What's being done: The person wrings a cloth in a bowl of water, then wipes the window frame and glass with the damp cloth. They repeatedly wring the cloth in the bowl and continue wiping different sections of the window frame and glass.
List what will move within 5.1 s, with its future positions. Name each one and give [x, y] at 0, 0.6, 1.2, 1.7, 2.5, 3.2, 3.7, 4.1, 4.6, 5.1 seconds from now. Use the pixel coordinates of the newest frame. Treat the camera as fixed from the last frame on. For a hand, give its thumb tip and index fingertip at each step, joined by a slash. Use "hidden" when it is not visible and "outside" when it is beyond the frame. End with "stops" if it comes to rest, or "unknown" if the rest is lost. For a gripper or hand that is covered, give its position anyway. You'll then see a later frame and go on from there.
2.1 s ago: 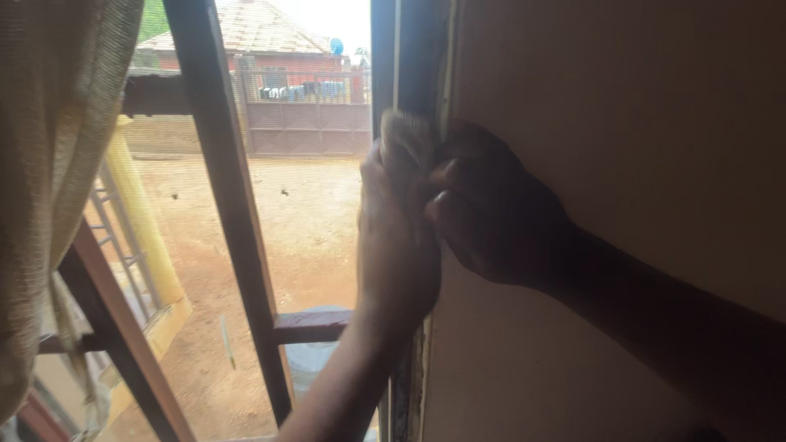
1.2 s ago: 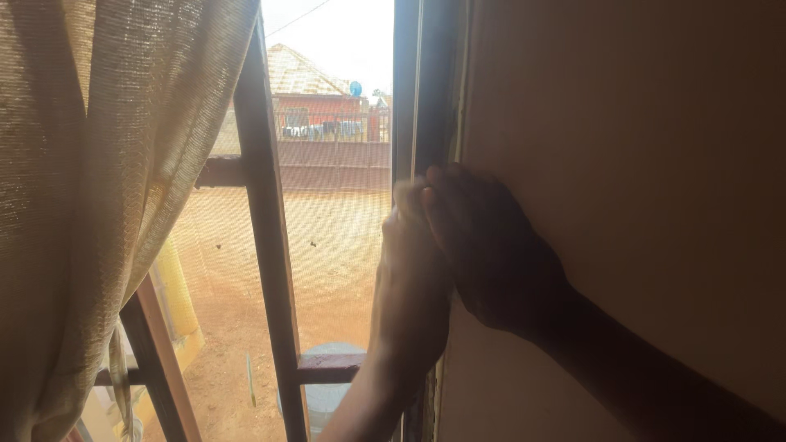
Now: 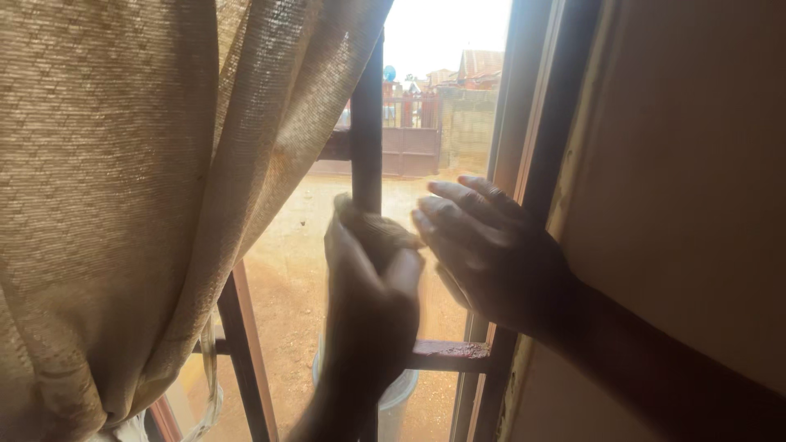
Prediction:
brown cloth: [378, 236] [372, 316] [369, 264] [366, 264] [365, 198] [367, 189] [373, 313] [368, 173] [374, 309] [367, 171]
left hand: [400, 243]/[388, 213] [391, 302]/[380, 290] [393, 258]/[390, 254] [390, 260]/[390, 268] [393, 185]/[368, 182] [399, 187]/[373, 185] [397, 308]/[391, 309] [400, 171]/[389, 173] [399, 291]/[392, 293] [405, 158]/[390, 188]
right hand: [432, 255]/[419, 229] [442, 261]/[460, 280] [446, 261]/[459, 277] [448, 256]/[459, 275] [435, 260]/[448, 269] [443, 224]/[465, 239] stops

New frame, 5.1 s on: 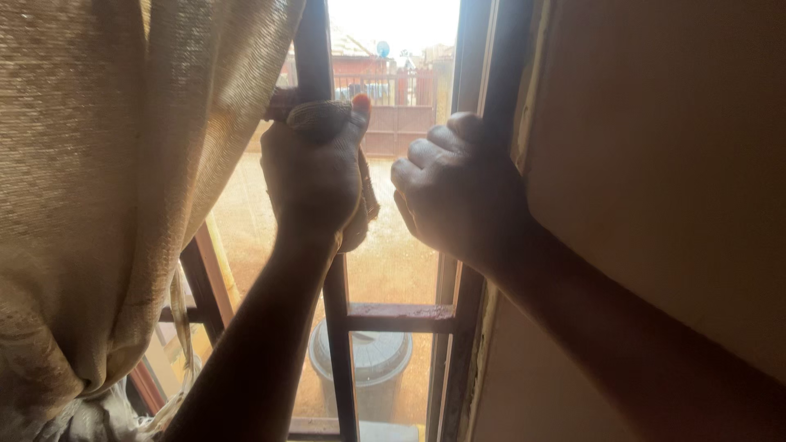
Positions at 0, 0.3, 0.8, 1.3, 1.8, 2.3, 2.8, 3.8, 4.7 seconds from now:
brown cloth: [324, 125] [338, 216] [289, 256] [358, 222] [360, 56] [339, 214] [337, 275] [326, 178] [415, 178]
left hand: [363, 111]/[349, 143] [362, 172]/[356, 186] [326, 278]/[290, 223] [361, 239]/[351, 192] [337, 95]/[341, 12] [352, 227]/[301, 181] [355, 254]/[350, 232] [341, 188]/[346, 159] [389, 229]/[380, 161]
right hand: [406, 178]/[423, 194] [404, 179]/[424, 194] [406, 172]/[427, 194] [407, 180]/[424, 199] [405, 176]/[424, 195] [403, 179]/[423, 198] [405, 179]/[425, 198] [406, 178]/[425, 197] [406, 233]/[414, 189]

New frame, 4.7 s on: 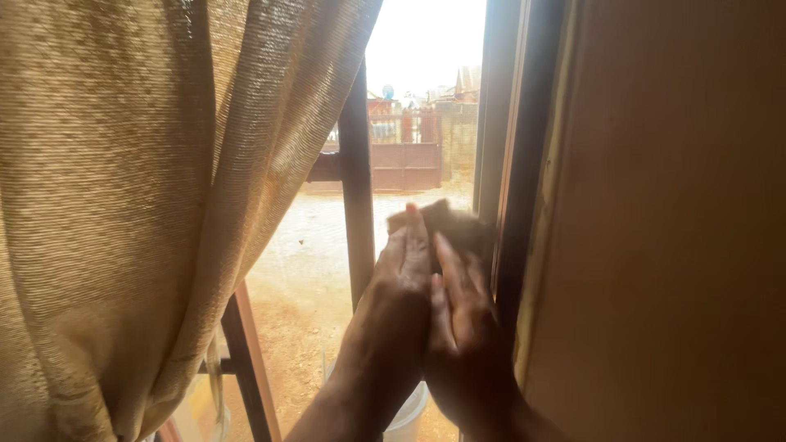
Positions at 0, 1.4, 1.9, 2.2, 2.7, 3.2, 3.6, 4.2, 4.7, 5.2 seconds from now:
brown cloth: [447, 230] [423, 273] [425, 139] [451, 231] [462, 278] [438, 70] [433, 195] [436, 107] [419, 86] [444, 212]
left hand: [422, 279]/[413, 215] [432, 342]/[437, 284] [434, 210]/[436, 163] [453, 256]/[459, 207] [456, 307]/[459, 294] [474, 170]/[477, 111] [453, 250]/[455, 183] [468, 162]/[490, 124] [448, 113]/[453, 80] [469, 236]/[495, 191]
right hand: [441, 283]/[446, 240] [452, 311]/[461, 291] [479, 179]/[496, 172] [473, 213]/[510, 214] [471, 144]/[496, 150] [477, 132]/[485, 125] [510, 147]/[495, 120] [506, 145]/[492, 109] [502, 158]/[496, 143] [508, 142]/[503, 130]

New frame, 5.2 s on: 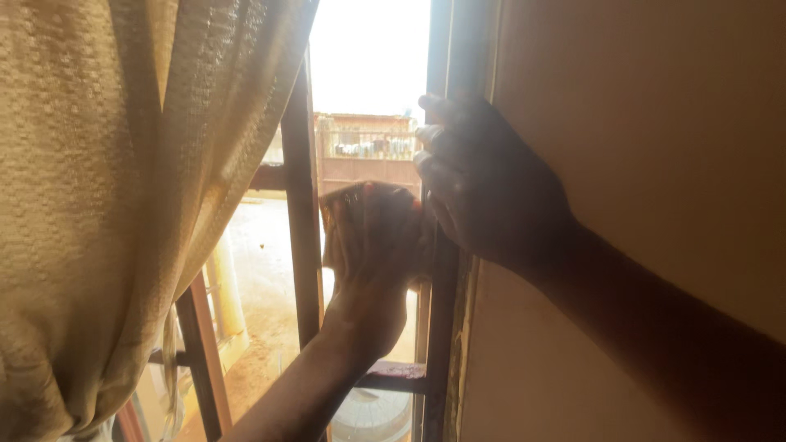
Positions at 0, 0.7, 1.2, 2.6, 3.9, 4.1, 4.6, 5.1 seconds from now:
brown cloth: [375, 221] [366, 214] [369, 227] [385, 182] [377, 136] [383, 182] [385, 139] [369, 105]
left hand: [401, 244]/[419, 203] [380, 243]/[387, 189] [389, 255]/[415, 212] [427, 217]/[438, 174] [411, 194]/[426, 158] [406, 218]/[432, 183] [419, 187]/[436, 147] [431, 167]/[403, 108]
right hand: [429, 159]/[426, 148] [427, 165]/[423, 157] [433, 159]/[427, 159] [422, 159]/[423, 148] [439, 153]/[420, 132] [432, 154]/[420, 133] [442, 155]/[420, 116] [428, 181]/[433, 127]

